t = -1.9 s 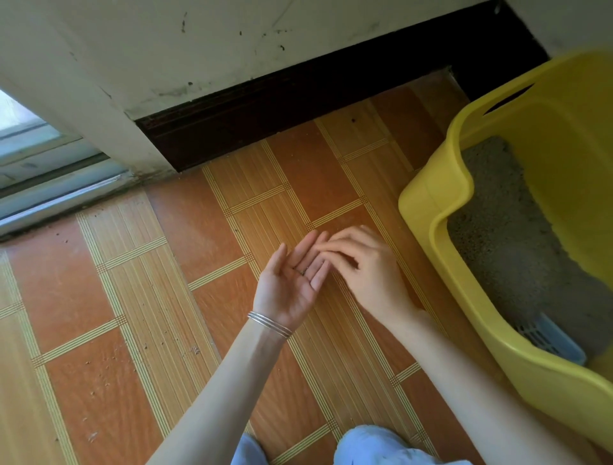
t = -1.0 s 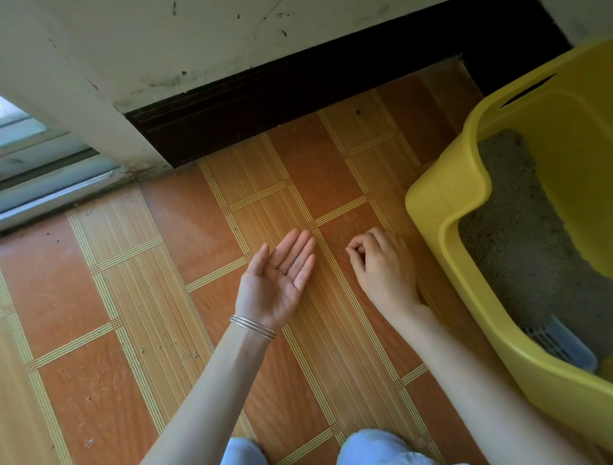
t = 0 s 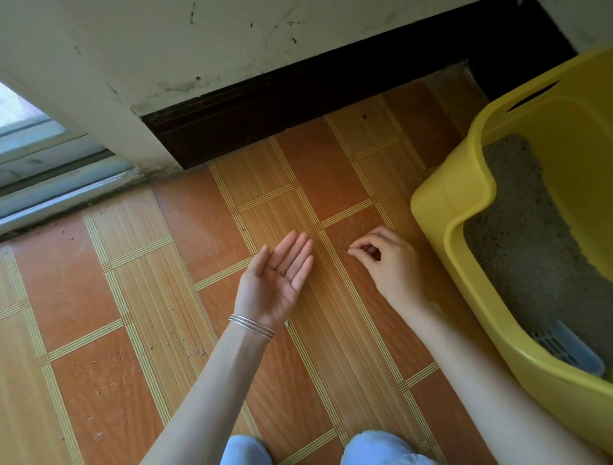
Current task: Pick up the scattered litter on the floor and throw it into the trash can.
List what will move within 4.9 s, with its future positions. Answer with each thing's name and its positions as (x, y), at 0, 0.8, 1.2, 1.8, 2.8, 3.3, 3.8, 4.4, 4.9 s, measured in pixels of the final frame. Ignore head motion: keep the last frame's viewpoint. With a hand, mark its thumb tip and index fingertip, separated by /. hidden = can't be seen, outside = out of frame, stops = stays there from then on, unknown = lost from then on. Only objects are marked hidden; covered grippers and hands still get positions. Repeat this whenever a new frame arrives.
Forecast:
small gray cat litter granules: (283, 273) (291, 278) (308, 278) (276, 267) (288, 260) (302, 265) (316, 265) (404, 49) hidden
left hand: (274, 246)/(305, 237) (284, 251)/(315, 242) (300, 249)/(332, 244) (266, 240)/(299, 231) (275, 238)/(306, 229) (288, 244)/(319, 235) (304, 233)/(343, 226) outside unknown
right hand: (348, 250)/(352, 250) (355, 252)/(358, 252) (352, 247)/(352, 239) (343, 250)/(346, 249) (352, 251)/(355, 240) (351, 245)/(355, 247) (348, 246)/(353, 245) (577, 50)/outside unknown

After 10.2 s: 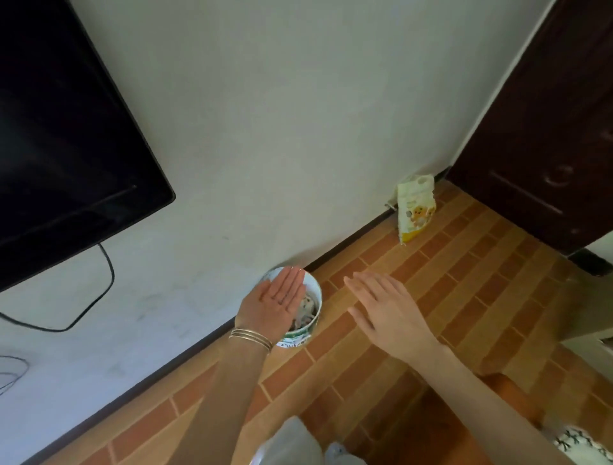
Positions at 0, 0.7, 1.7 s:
right hand: (351, 303)/(350, 284) (312, 238)/(308, 227) (308, 259)/(302, 250)

